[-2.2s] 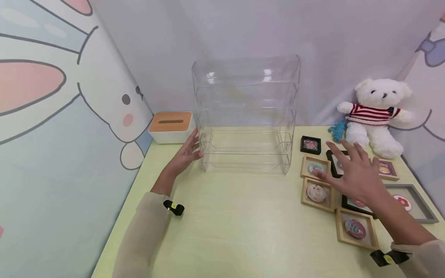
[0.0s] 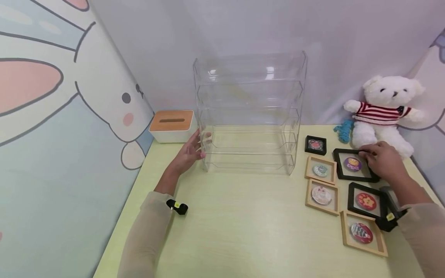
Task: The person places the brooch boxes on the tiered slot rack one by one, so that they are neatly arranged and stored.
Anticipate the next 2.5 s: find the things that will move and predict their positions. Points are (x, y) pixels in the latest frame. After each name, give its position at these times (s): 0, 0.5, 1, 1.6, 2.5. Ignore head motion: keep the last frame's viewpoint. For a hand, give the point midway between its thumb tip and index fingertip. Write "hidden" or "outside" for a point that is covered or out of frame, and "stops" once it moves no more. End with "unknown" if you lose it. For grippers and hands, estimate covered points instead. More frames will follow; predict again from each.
black brooch box with purple and yellow badge: (354, 164) (357, 163) (356, 164) (359, 151) (349, 106)
right hand: (369, 154) (375, 151) (375, 151) (382, 139) (378, 89)

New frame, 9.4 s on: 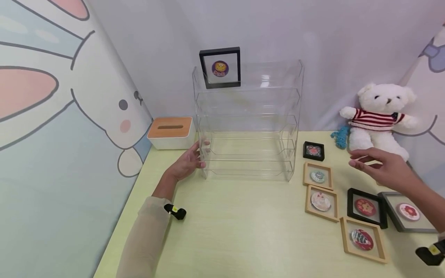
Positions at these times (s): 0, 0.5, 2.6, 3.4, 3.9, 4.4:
right hand: (356, 161) (372, 172) (417, 195) (426, 194) unknown

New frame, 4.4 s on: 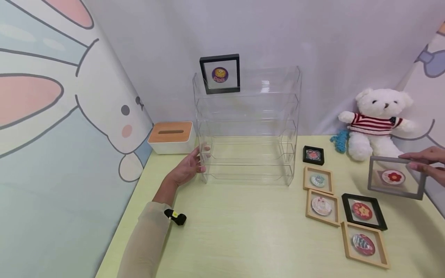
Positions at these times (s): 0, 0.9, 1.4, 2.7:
gray brooch box with red flower badge: hidden (351, 142) (336, 125) (273, 58)

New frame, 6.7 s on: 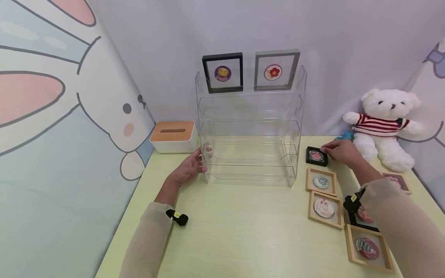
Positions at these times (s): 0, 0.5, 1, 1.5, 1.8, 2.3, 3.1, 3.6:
small black brooch box with red badge: (316, 156) (316, 157) (318, 155) (319, 150) (319, 146) (322, 137) (331, 114) (302, 110)
right hand: (327, 149) (325, 150) (327, 148) (329, 143) (328, 139) (333, 129) (345, 105) (315, 100)

